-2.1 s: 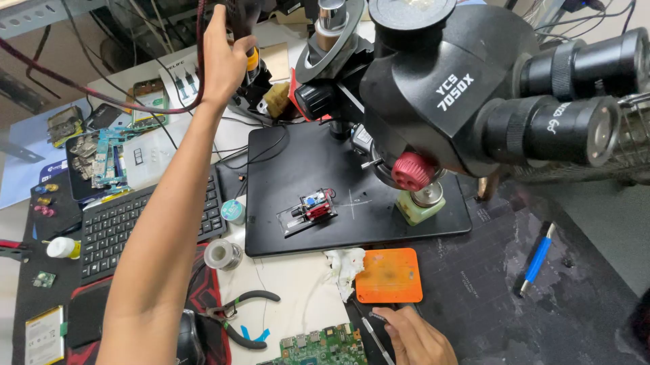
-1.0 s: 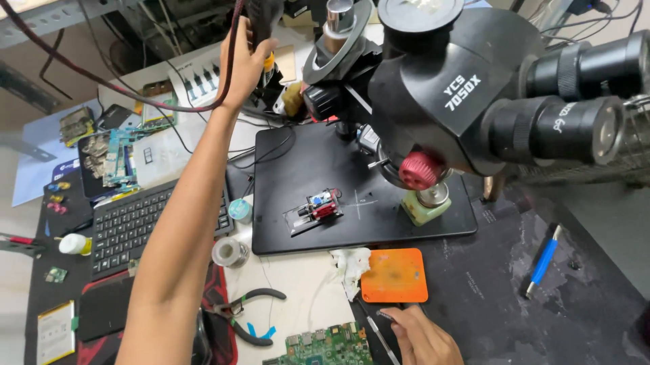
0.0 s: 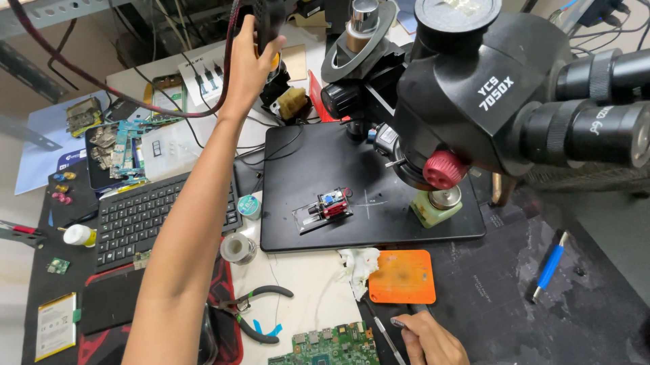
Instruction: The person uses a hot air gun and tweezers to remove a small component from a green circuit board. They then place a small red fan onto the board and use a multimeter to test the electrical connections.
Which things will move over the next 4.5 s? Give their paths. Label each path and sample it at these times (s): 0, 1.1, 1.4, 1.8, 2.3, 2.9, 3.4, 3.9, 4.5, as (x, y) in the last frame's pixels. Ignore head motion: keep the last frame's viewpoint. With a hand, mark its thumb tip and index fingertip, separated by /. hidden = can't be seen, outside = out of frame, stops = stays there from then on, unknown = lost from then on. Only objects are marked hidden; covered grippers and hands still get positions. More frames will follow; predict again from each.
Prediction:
black hot air gun with orange collar: (269, 26) (257, 23) (245, 32) (221, 52) (182, 299) outside (205, 344) (181, 313) (255, 335)
metal tweezers: (399, 323) (394, 323) (393, 319) (404, 322) (406, 342) (417, 344) (428, 347) outside (469, 348)
green circuit board: (327, 350) (327, 350) (327, 350) (327, 350) (327, 350) (327, 350) (327, 350) outside outside
left hand: (284, 38)/(269, 30) (270, 25)/outside unknown
right hand: (409, 326)/(404, 318) (408, 327)/(400, 317) (407, 323)/(401, 315) (413, 330)/(409, 320) (408, 348)/(403, 333) outside (428, 362)/(422, 343) outside (453, 361)/(444, 336)

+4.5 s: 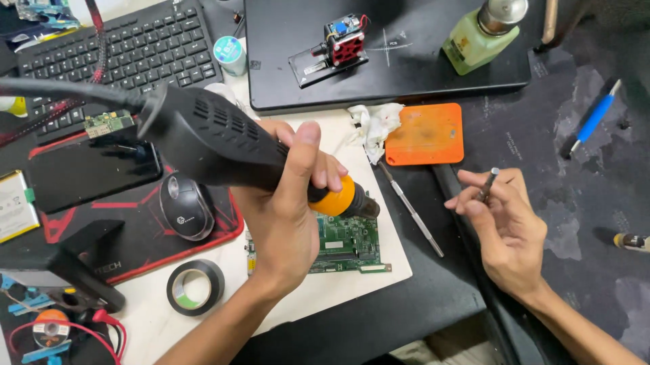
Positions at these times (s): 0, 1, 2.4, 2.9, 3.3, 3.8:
black hot air gun with orange collar: (259, 160) (275, 166) (274, 163) (269, 162) (262, 161) (262, 156)
metal tweezers: (487, 186) (473, 191) (468, 194) (509, 187) (430, 138) (450, 121)
left hand: (310, 131)/(298, 142) (321, 139)/(311, 165) (321, 137)/(310, 157) (321, 136)/(308, 158) (313, 134)/(302, 155) (314, 131)/(302, 155)
right hand: (466, 201)/(461, 177) (459, 199)/(465, 183) (456, 198)/(462, 186) (496, 187)/(483, 186) (423, 166)/(426, 105) (438, 175)/(434, 93)

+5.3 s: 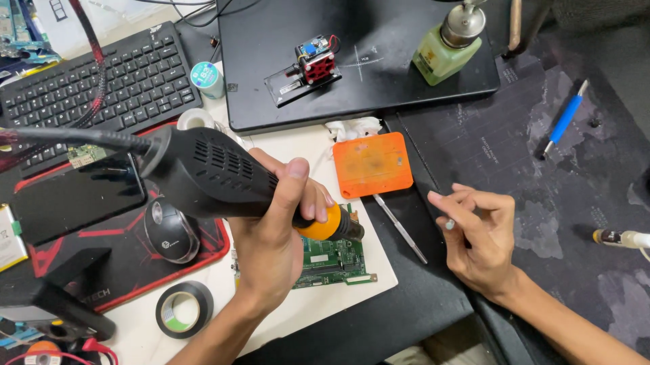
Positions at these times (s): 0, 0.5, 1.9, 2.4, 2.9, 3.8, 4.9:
black hot air gun with orange collar: (252, 188) (244, 190) (234, 183) (232, 183) (230, 183) (238, 185) (246, 186)
metal tweezers: (449, 223) (460, 215) (417, 225) (416, 225) (417, 225) (434, 213) (446, 204)
right hand: (441, 214)/(437, 199) (444, 220)/(456, 208) (411, 235)/(415, 224) (409, 233)/(415, 223) (409, 234)/(414, 223) (423, 219)/(430, 207) (436, 209)/(446, 199)

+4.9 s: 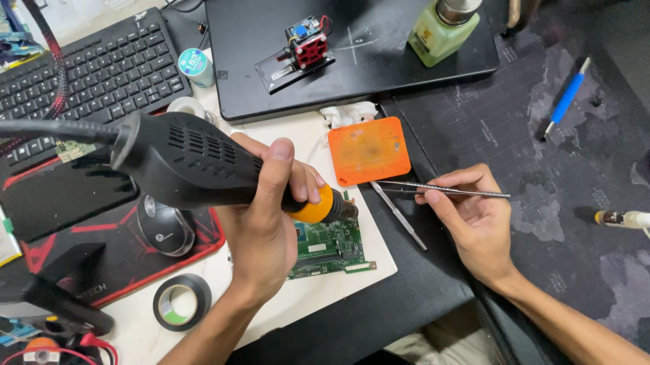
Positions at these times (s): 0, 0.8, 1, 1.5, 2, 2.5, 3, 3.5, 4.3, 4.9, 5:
left hand: (283, 147)/(277, 164) (286, 150)/(283, 168) (283, 149)/(279, 167) (280, 149)/(277, 168) (289, 154)/(282, 172) (290, 154)/(283, 172) (284, 148)/(277, 167) (293, 150)/(284, 171) (298, 155)/(290, 175) stops

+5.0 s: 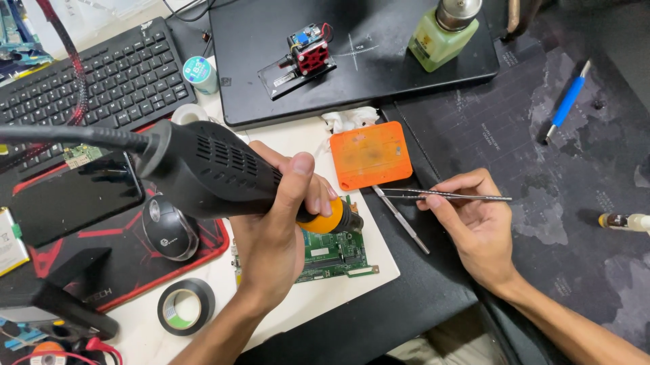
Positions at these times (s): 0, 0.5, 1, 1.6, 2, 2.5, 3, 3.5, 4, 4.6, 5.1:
metal tweezers: (445, 195) (444, 194) (445, 193) (443, 192) (443, 192) (442, 192) (442, 192) (442, 192) (441, 192) (426, 200) (419, 202)
right hand: (435, 200)/(444, 189) (435, 200)/(443, 188) (435, 198)/(443, 188) (434, 198)/(441, 187) (434, 198)/(441, 187) (434, 198)/(441, 186) (432, 197)/(440, 187) (433, 198)/(439, 187) (432, 198)/(439, 186) (418, 208)/(414, 193) (414, 212)/(410, 198)

